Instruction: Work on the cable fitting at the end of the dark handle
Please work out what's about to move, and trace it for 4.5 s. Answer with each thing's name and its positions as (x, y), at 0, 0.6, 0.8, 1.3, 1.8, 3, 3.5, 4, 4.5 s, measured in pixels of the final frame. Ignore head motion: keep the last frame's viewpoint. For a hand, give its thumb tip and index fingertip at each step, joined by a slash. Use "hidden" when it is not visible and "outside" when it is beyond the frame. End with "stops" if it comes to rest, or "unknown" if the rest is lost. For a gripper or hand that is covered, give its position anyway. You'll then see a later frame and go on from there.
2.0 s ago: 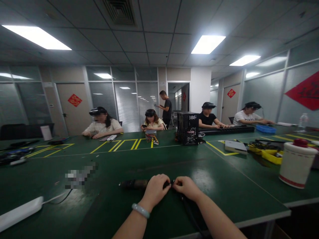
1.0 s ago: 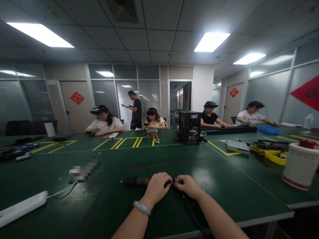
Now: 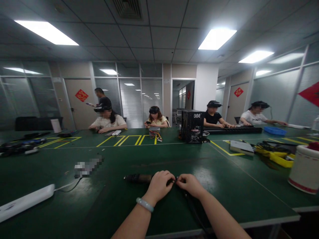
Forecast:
dark electric screwdriver with cable: (150, 179) (150, 179) (150, 179) (150, 179) (150, 179) (150, 179) (154, 177) (243, 172) (278, 176)
left hand: (172, 182)/(174, 180) (173, 183)/(174, 180) (172, 183)/(174, 181) (173, 183)/(174, 180) (172, 182)/(174, 181) (173, 182)/(175, 176) (173, 180)/(174, 171) (172, 185)/(175, 181) (172, 185)/(174, 183)
right hand: (178, 183)/(178, 185) (178, 183)/(178, 185) (178, 183)/(178, 185) (178, 183)/(178, 185) (177, 183)/(177, 185) (175, 181)/(176, 180) (182, 176)/(184, 176) (275, 191)/(278, 195) (299, 200)/(300, 203)

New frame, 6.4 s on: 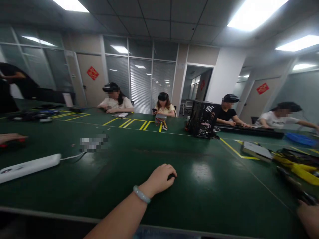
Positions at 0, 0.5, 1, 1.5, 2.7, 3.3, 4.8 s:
dark electric screwdriver with cable: hidden hidden (236, 186) (141, 171) (148, 168) stops
left hand: (174, 178)/(177, 177) (174, 179)/(177, 178) (180, 182)/(182, 171) (165, 162)/(168, 160) (168, 173)/(173, 167) (169, 166)/(167, 160) (170, 171)/(170, 167)

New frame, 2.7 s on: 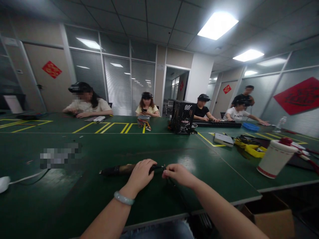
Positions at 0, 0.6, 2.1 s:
left hand: (153, 171)/(157, 164) (153, 164)/(152, 159) (155, 169)/(155, 165)
right hand: (164, 172)/(164, 177) (165, 165)/(164, 169) (166, 174)/(166, 171)

